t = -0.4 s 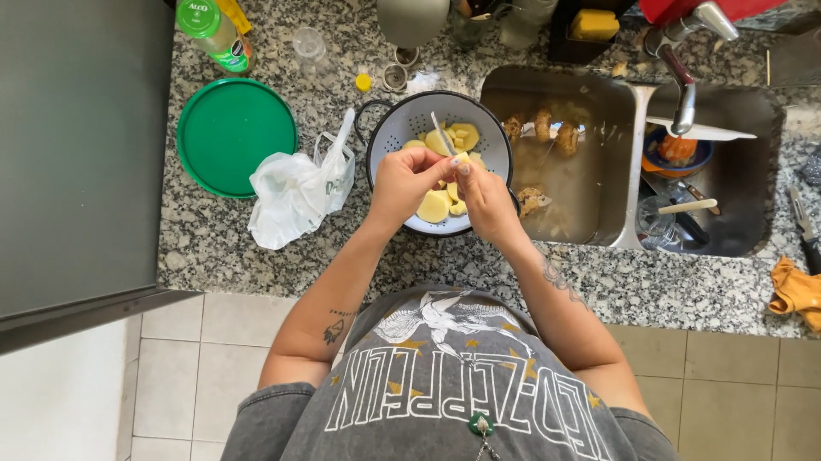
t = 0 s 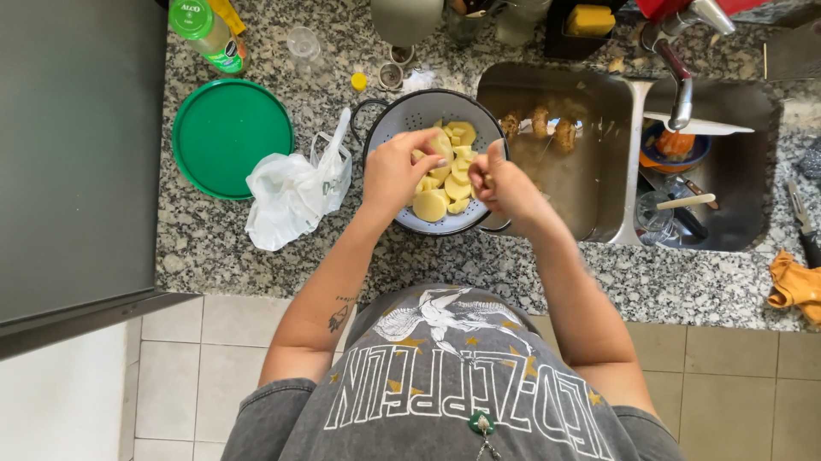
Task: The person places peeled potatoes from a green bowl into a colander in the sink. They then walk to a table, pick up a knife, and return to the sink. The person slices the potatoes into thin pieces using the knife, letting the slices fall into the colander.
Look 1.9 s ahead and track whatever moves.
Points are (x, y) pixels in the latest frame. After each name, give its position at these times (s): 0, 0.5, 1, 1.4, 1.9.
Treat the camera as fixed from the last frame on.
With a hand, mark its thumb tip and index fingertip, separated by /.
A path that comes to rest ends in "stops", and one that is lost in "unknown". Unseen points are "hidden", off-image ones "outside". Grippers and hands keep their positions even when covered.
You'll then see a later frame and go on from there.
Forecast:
small kitchen knife: (489, 174) (526, 143) (485, 141) (459, 140) (449, 141)
long peeled potato slice: hidden hidden (460, 161) (455, 166) (450, 176)
left hand: (439, 160)/(437, 136) (480, 190)/(478, 171) (462, 161)/(464, 150) (441, 168)/(445, 160) (444, 167)/(445, 163)
right hand: (498, 143)/(475, 185) (566, 133)/(513, 166) (484, 169)/(484, 176) (464, 157)/(461, 184) (460, 153)/(461, 192)

